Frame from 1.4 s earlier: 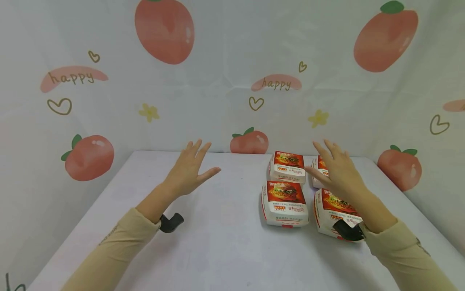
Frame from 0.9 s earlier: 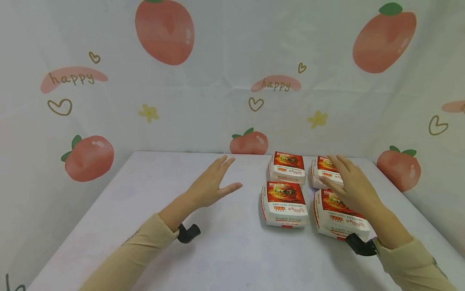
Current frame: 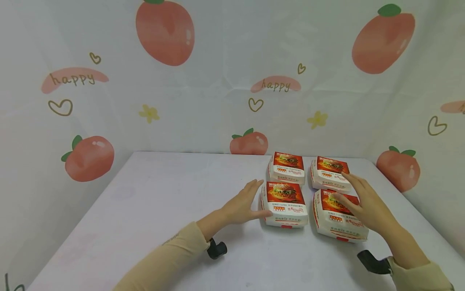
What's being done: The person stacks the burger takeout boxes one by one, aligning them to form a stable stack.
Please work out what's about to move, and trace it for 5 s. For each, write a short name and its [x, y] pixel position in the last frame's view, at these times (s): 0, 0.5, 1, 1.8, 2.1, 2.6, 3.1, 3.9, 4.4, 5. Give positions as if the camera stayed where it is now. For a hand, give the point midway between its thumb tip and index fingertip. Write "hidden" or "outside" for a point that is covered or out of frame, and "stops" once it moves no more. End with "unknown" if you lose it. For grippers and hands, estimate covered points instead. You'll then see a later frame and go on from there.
red and white burger box: [285, 205] [285, 205] [285, 205] [286, 205] [284, 205] [280, 203] [266, 200] [241, 199] stops
left hand: [266, 198] [272, 200] [275, 198] [276, 199] [275, 199] [271, 199] [257, 197] [231, 197] [228, 197] [226, 197]
right hand: [338, 185] [342, 193] [343, 195] [343, 198] [340, 200] [336, 204] stops

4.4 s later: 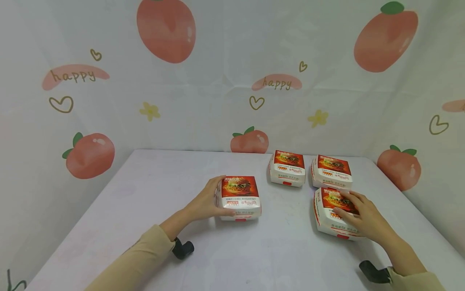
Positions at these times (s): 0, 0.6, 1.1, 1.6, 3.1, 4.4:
red and white burger box: [340, 213] [340, 213] [340, 212] [337, 210] [315, 183] [280, 173]
right hand: [337, 203] [337, 203] [338, 209] [336, 207] [313, 180] [279, 171]

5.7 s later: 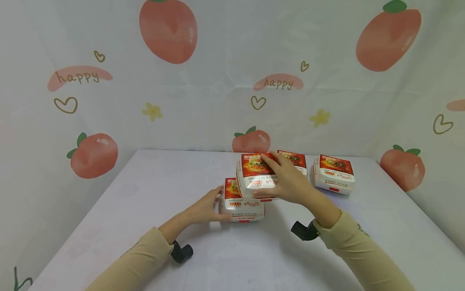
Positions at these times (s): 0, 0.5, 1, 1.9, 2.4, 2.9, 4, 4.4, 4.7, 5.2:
red and white burger box: [259, 176] [252, 179] [246, 182] stops
right hand: [256, 175] [248, 178] [243, 180] [240, 181] [239, 180] [239, 180] [276, 165] [298, 170] [320, 170] [340, 175]

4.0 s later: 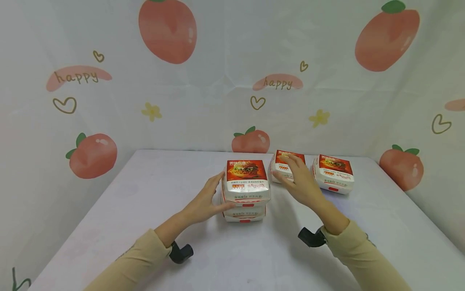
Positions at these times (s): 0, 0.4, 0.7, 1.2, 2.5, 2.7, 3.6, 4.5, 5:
red and white burger box: [334, 174] [334, 174] [334, 174] [334, 174] [334, 171] [334, 170] [335, 161] [329, 155] [321, 150]
right hand: [275, 165] [298, 170] [320, 170] [340, 175] [338, 177] [339, 175] [340, 167] [335, 162] [328, 156]

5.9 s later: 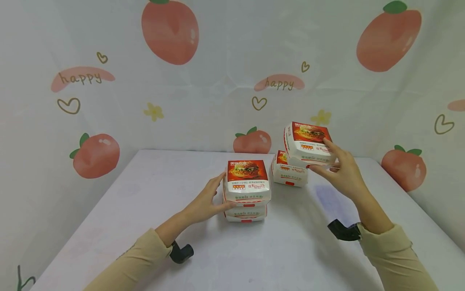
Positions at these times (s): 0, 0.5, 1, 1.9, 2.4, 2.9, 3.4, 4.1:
red and white burger box: [309, 145] [299, 146] [286, 149] [269, 156] [260, 159] [256, 161] [252, 162] [251, 162]
right hand: [317, 152] [308, 153] [296, 157] [279, 164] [269, 167] [264, 169] [259, 170] [256, 172]

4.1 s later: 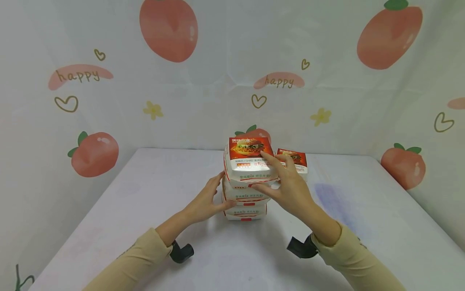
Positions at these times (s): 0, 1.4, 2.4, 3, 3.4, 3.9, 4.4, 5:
left hand: [229, 186] [229, 186] [229, 186] [223, 175] [223, 169] stops
right hand: [256, 170] [253, 171] [255, 170] [257, 169] [268, 161] [298, 151] [309, 162] [302, 169]

